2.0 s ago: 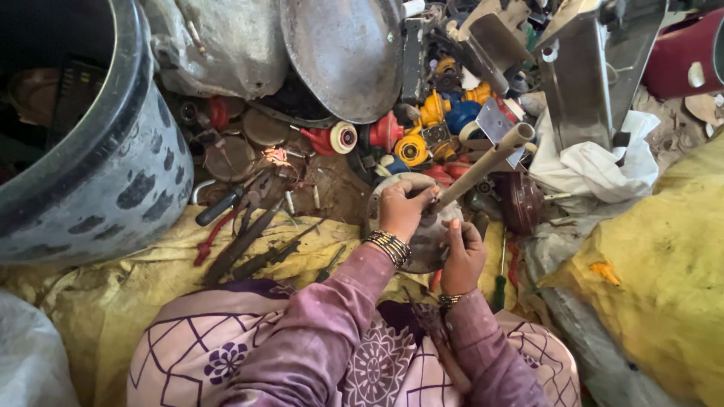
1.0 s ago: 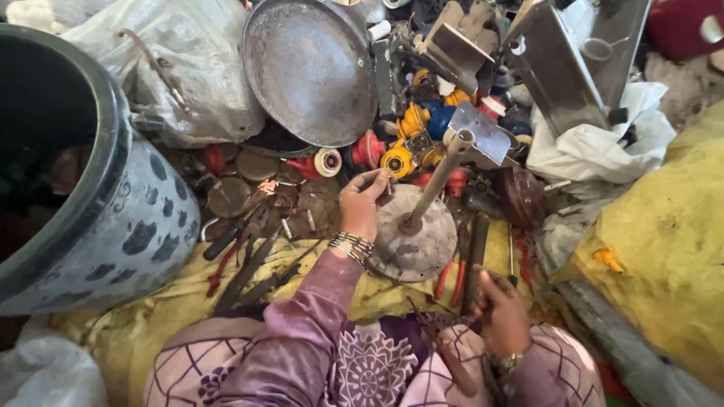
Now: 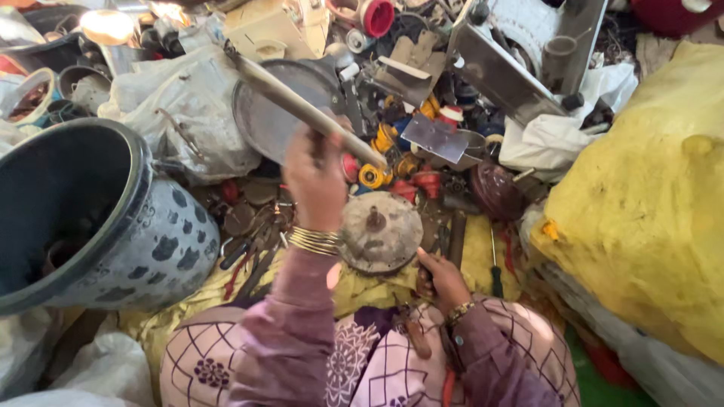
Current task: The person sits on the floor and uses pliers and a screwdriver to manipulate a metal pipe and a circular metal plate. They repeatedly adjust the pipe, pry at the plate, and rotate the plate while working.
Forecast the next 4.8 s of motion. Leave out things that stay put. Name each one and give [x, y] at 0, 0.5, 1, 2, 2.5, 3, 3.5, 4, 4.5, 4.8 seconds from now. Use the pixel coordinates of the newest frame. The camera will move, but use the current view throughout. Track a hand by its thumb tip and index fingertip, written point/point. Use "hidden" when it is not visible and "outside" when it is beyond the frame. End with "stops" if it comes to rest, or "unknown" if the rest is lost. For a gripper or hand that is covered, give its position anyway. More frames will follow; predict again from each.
metal pipe: [305, 110] [320, 279] [349, 250] hidden hidden hidden hidden hidden hidden hidden
left hand: [337, 138]/[331, 124] [306, 279]/[323, 251] [353, 262]/[357, 258] [357, 249]/[367, 256] [353, 248]/[360, 254] [332, 237]/[325, 225] [333, 244]/[335, 233] [333, 243]/[335, 233] [338, 247]/[338, 240] [328, 228]/[321, 219]
right hand: [423, 254]/[421, 268] [418, 251]/[412, 261] [382, 316]/[377, 313] [501, 197]/[487, 213] [569, 141]/[538, 144] [444, 221]/[440, 221] [424, 229]/[416, 229] [426, 242]/[421, 236] [429, 221]/[416, 222] [428, 233]/[416, 240]

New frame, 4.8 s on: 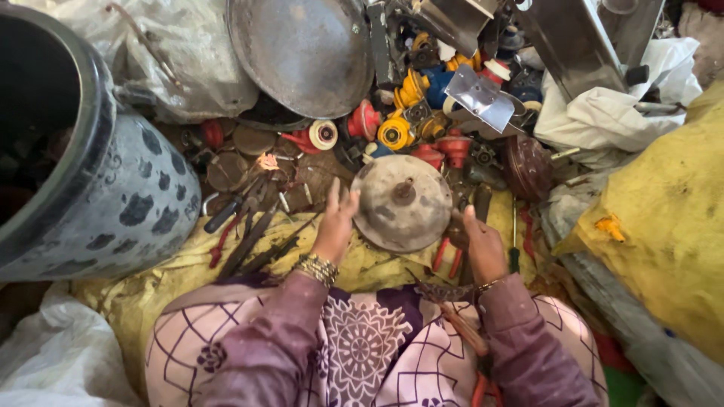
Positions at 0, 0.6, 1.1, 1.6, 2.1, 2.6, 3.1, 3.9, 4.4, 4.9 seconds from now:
round gray metal plate with central shaft: [402, 202] [403, 199] [405, 198] [399, 189] stops
orange-red screwdriver: [462, 328] [453, 308] [457, 248] [494, 213] [464, 208] [459, 207] [442, 199] [420, 198] [426, 200] [434, 201]
left hand: [353, 194]/[340, 180] [362, 197]/[350, 185] [407, 198]/[392, 164] [411, 200]/[409, 172] [413, 197]/[413, 171] [414, 197]/[415, 170] [415, 195]/[413, 170] [416, 195]/[411, 169] [417, 195]/[415, 173] [416, 184]/[414, 151]
right hand: [470, 210]/[448, 214] [460, 334]/[458, 311] [469, 238]/[462, 241] [610, 197]/[555, 210] [539, 206]/[512, 220] [536, 212]/[506, 221] [504, 195]/[486, 197] [470, 199]/[458, 196] [400, 227]/[391, 223] [460, 210]/[489, 186]

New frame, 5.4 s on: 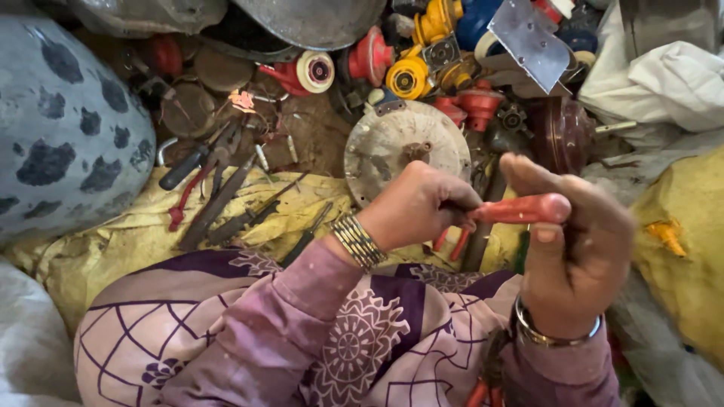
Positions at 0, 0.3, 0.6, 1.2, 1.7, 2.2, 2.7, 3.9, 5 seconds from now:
round gray metal plate with central shaft: [407, 158] [407, 158] [407, 158] [407, 158] [407, 158] [407, 158] [407, 158] [407, 158] [413, 179]
orange-red screwdriver: [509, 210] [514, 208] [516, 200] [523, 214] [520, 213] [525, 209] [597, 260] [635, 240] [606, 265]
left hand: [470, 222]/[481, 209] [473, 227]/[476, 209] [479, 226]/[469, 208] [478, 236]/[472, 207] [476, 234]/[475, 209] [456, 225]/[474, 212] [433, 209]/[433, 213] [374, 186]/[390, 174] [424, 154]/[433, 137]
right hand: [540, 222]/[560, 184] [532, 203]/[551, 193] [556, 210]/[576, 168] [528, 214]/[576, 166] [530, 211]/[590, 155] [526, 210]/[597, 134] [649, 224]/[651, 219] [592, 202]/[612, 201] [674, 222]/[650, 233]

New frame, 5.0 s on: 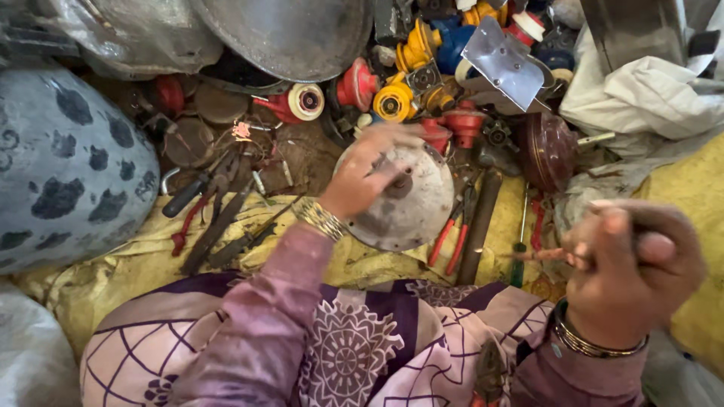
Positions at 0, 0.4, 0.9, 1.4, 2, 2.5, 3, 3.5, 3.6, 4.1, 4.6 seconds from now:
round gray metal plate with central shaft: [395, 190] [399, 183] [400, 179] [400, 179] [399, 180] [400, 181] [401, 178] stops
orange-red screwdriver: [566, 256] [538, 245] [500, 241] [501, 238] [478, 224] [457, 229] [456, 231] [438, 234] [435, 235] [516, 242] [480, 235]
left hand: [404, 167]/[411, 152] [417, 178]/[413, 165] [422, 183]/[425, 152] [424, 181]/[424, 155] [425, 175]/[424, 151] [425, 177]/[428, 154] [431, 176]/[429, 162] [433, 176]/[435, 147] stops
right hand: [616, 211]/[601, 223] [717, 292]/[603, 249] [662, 298]/[554, 249] [664, 282]/[561, 240] [587, 224]/[537, 206] [513, 226]/[501, 241] [519, 220]/[520, 210] [520, 242]/[485, 243] [514, 245]/[483, 253] [665, 268]/[589, 266] [604, 255]/[551, 249]

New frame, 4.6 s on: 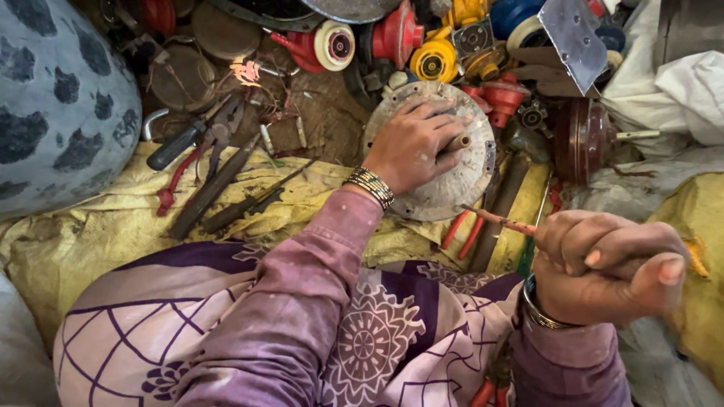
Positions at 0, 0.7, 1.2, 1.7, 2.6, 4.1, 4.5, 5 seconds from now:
orange-red screwdriver: [529, 230] [534, 232] [544, 252] [554, 253] [545, 239] [534, 245] [538, 244] [529, 244]
right hand: [688, 268]/[609, 252] [689, 262]/[609, 261] [696, 306]/[630, 288] [714, 327]/[640, 300] [709, 285]/[632, 266] [697, 290]/[620, 264] [703, 310]/[630, 272] [689, 305]/[619, 267]

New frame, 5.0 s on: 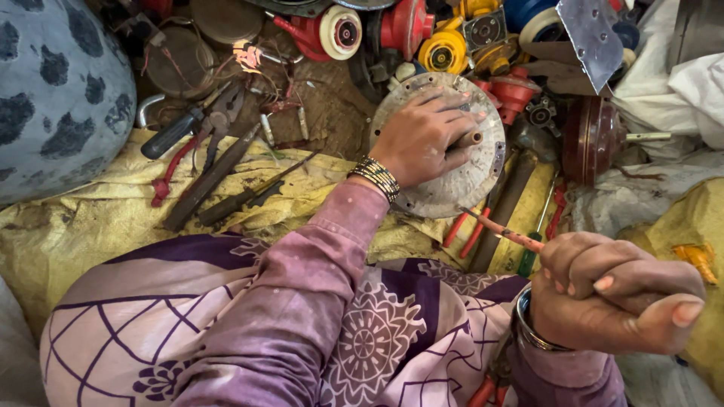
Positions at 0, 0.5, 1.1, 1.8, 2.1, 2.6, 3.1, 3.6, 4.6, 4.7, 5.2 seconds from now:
orange-red screwdriver: [536, 245] [535, 246] [517, 232] [527, 223] [505, 230] [569, 246] [553, 232] [551, 248] [562, 231] [564, 233] [550, 236]
left hand: [472, 158]/[479, 116] [472, 158]/[480, 118] [470, 153]/[482, 113] [467, 152]/[478, 118] [467, 155]/[481, 121] [477, 154]/[486, 112] [481, 163]/[487, 124] [482, 163]/[489, 121] [485, 158]/[489, 124] stops
right hand: [700, 315]/[628, 273] [701, 317]/[631, 271] [666, 277]/[586, 253] [683, 254]/[599, 253] [624, 282]/[563, 284] [600, 278]/[588, 239] [639, 272]/[573, 239] [560, 279]/[545, 242] [594, 269]/[571, 234] [602, 273]/[585, 239] [574, 272]/[554, 234]

